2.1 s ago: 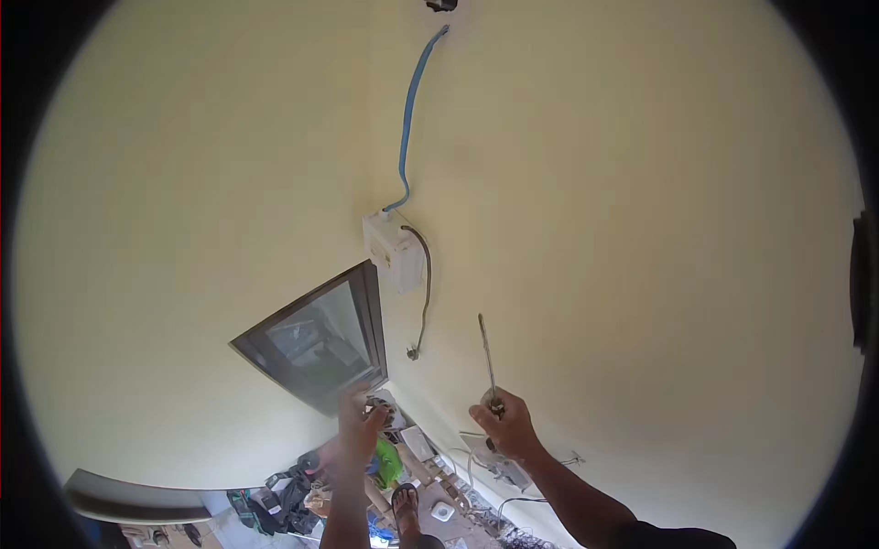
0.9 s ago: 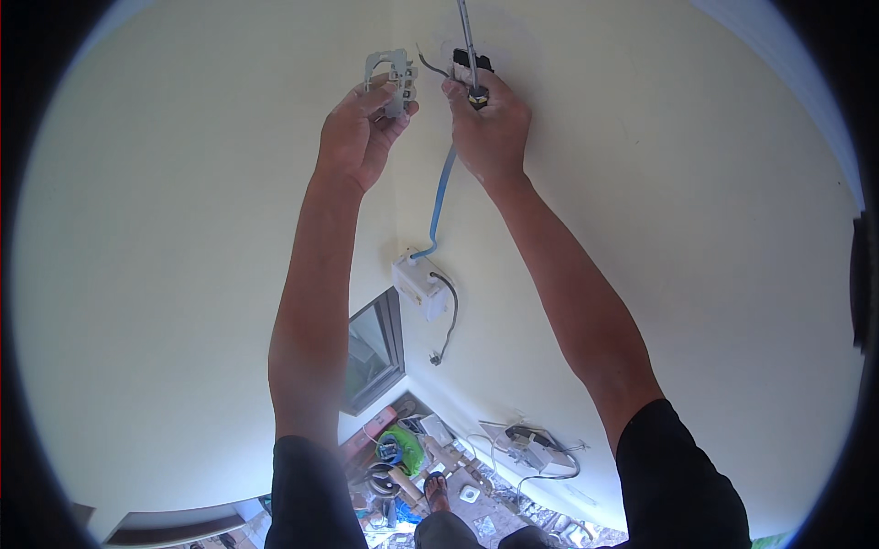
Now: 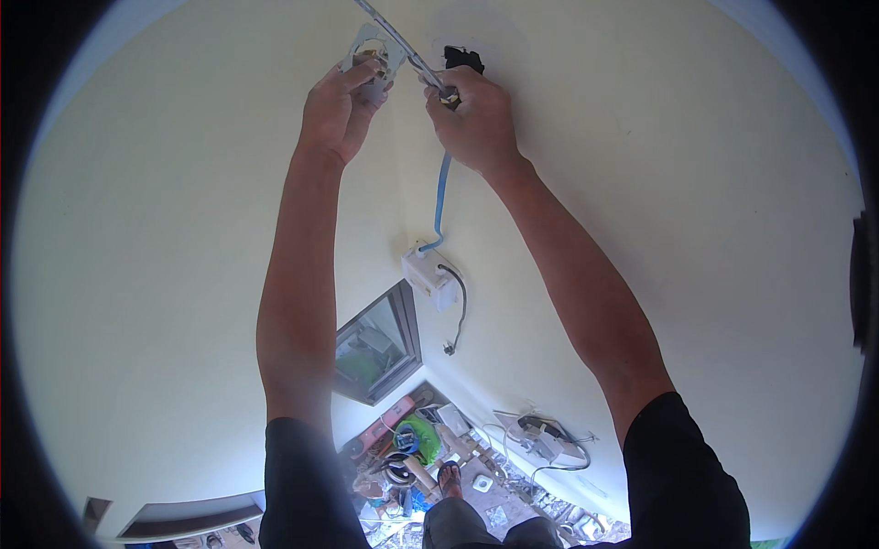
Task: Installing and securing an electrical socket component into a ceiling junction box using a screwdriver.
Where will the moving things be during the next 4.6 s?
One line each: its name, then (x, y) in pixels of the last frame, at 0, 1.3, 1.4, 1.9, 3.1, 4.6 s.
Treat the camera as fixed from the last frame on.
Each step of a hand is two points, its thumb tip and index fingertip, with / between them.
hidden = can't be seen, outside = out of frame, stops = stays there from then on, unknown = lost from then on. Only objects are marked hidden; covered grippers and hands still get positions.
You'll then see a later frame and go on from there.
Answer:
electrical socket with metal mounting plate: (374, 60) (396, 64) (397, 63) (398, 65) (399, 64) (406, 279)
long screwdriver with yellow and black handle: (434, 82) (450, 75) (450, 72) (447, 71) (452, 59) (517, 350)
short electrical wires with stripped ends: (424, 75) (440, 83) (441, 82) (441, 84) (443, 71) (450, 90)
left hand: (371, 62)/(374, 55) (386, 62)/(385, 52) (387, 63)/(386, 55) (388, 66)/(387, 57) (404, 69)/(401, 54) (403, 272)/(387, 251)
right hand: (428, 96)/(430, 80) (431, 92)/(437, 86) (433, 89)/(440, 85) (433, 90)/(439, 84) (433, 80)/(438, 85) (547, 401)/(543, 363)

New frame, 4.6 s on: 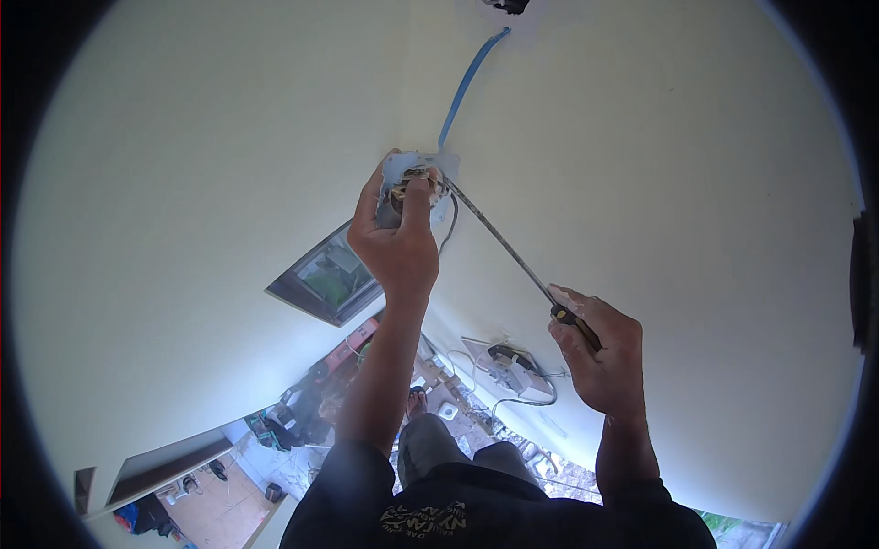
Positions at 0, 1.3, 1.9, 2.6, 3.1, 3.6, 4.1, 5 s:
electrical socket with metal mounting plate: (419, 187) (445, 194) (451, 201) (446, 201) (426, 199) (398, 193) (415, 200) (427, 202)
long screwdriver with yellow and black handle: (530, 273) (540, 278) (558, 281) (555, 280) (586, 243) (534, 263) (526, 283) (525, 276)
left hand: (418, 178)/(399, 155) (440, 193)/(422, 163) (444, 202)/(430, 170) (442, 199)/(432, 175) (411, 203)/(446, 185) (398, 195)/(412, 175) (405, 209)/(403, 181) (414, 209)/(404, 175)
right hand: (557, 329)/(555, 290) (572, 324)/(563, 286) (592, 318)/(592, 289) (587, 325)/(590, 288) (611, 307)/(594, 279) (570, 315)/(566, 286) (558, 327)/(558, 295) (558, 321)/(556, 285)

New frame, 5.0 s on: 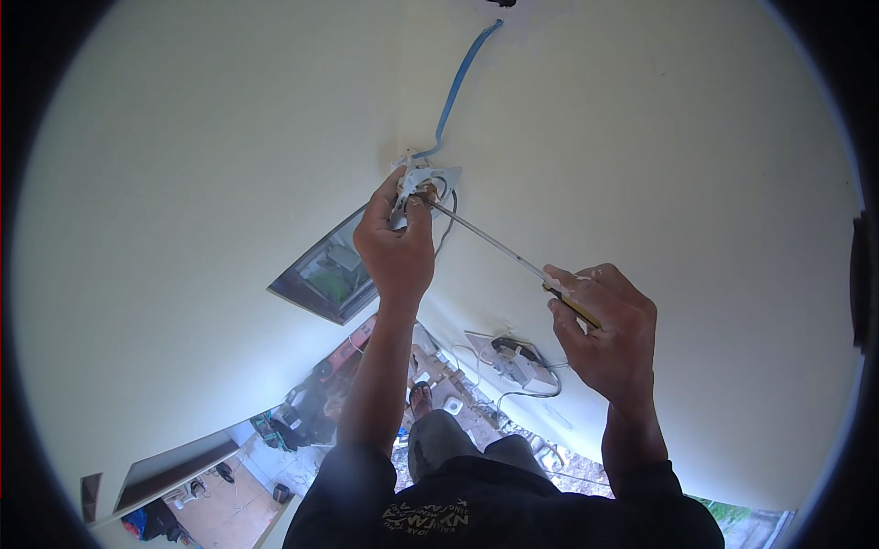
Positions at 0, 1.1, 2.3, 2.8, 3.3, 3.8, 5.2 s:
electrical socket with metal mounting plate: (424, 194) (414, 191) (384, 164) (394, 2) outside outside outside
long screwdriver with yellow and black handle: (523, 262) (513, 266) (622, 166) outside outside outside outside
left hand: (412, 201)/(401, 167) (407, 196)/(397, 167) (386, 168)/(388, 149) (389, 6)/(402, 7) outside outside outside
right hand: (558, 306)/(555, 270) (544, 306)/(545, 272) (619, 235)/(604, 206) outside outside stops

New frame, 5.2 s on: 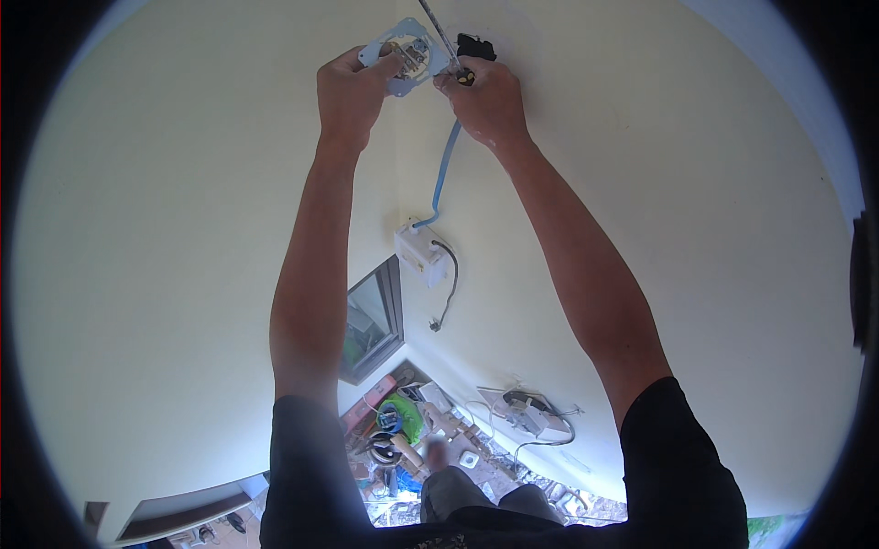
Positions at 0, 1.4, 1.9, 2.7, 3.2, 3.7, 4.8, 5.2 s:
electrical socket with metal mounting plate: (405, 56) (419, 71) (420, 75) (424, 77) (421, 75) (421, 77) (432, 96) (425, 86)
long screwdriver with yellow and black handle: (452, 54) (536, 196) (524, 165) (515, 159) (507, 156) (509, 161) (507, 144) (529, 161)
left hand: (399, 57)/(394, 52) (426, 76)/(419, 56) (429, 82)/(424, 59) (430, 84)/(425, 62) (427, 81)/(425, 58) (428, 85)/(417, 61) (433, 72)/(432, 62) (436, 69)/(433, 60)
right hand: (436, 77)/(442, 74) (556, 250)/(567, 214) (546, 214)/(553, 183) (535, 208)/(541, 178) (533, 206)/(540, 172) (520, 200)/(539, 179) (529, 170)/(531, 159) (545, 160)/(535, 169)

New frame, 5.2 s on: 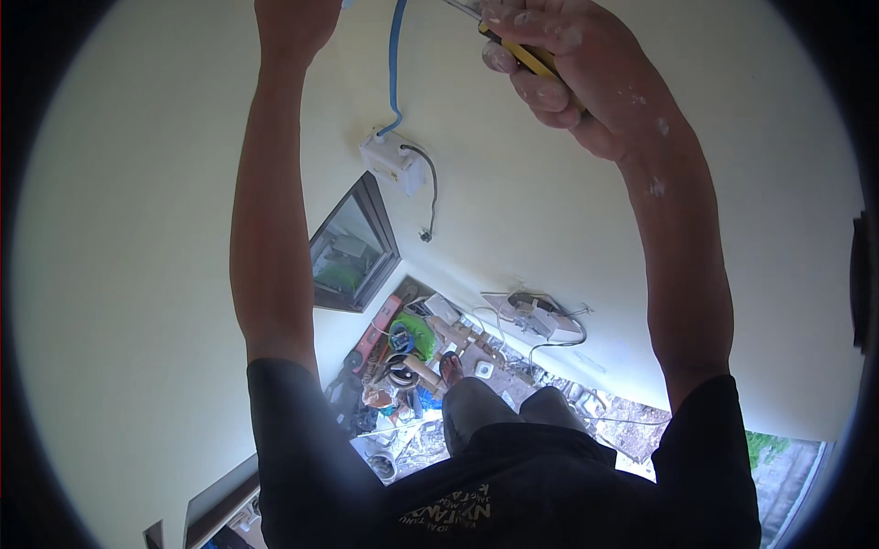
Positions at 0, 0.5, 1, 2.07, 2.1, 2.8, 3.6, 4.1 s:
long screwdriver with yellow and black handle: (479, 18) outside hidden outside outside outside hidden hidden
right hand: (500, 14)/(489, 28) outside outside outside outside unknown

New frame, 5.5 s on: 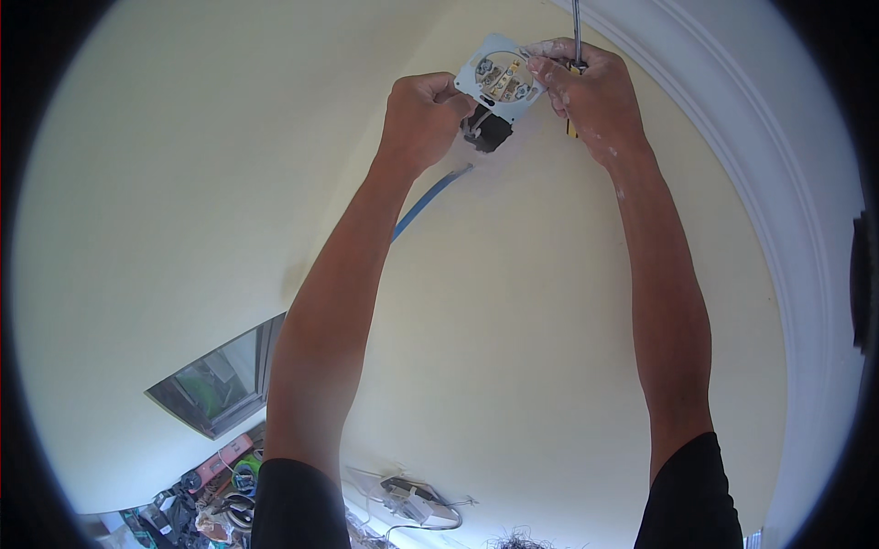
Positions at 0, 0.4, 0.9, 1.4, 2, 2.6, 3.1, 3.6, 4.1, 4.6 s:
long screwdriver with yellow and black handle: (577, 59) (575, 61) (572, 64) (554, 52) (619, 70) (633, 42) (565, 35) (554, 35) (541, 34) (539, 43)
left hand: (468, 103)/(472, 108) (470, 106)/(475, 99) (465, 108)/(462, 85) (492, 117)/(473, 63) (522, 123)/(474, 59) (515, 133)/(472, 65) (520, 126)/(479, 63) (523, 127)/(486, 69) (518, 126)/(483, 59) (517, 128)/(481, 69)
right hand: (530, 60)/(526, 58) (528, 65)/(521, 61) (521, 68)/(519, 68) (512, 67)/(514, 62) (617, 96)/(621, 87) (689, 88)/(682, 54) (644, 21)/(650, 5) (631, 18)/outside (615, 17)/outside (617, 28)/(622, 3)

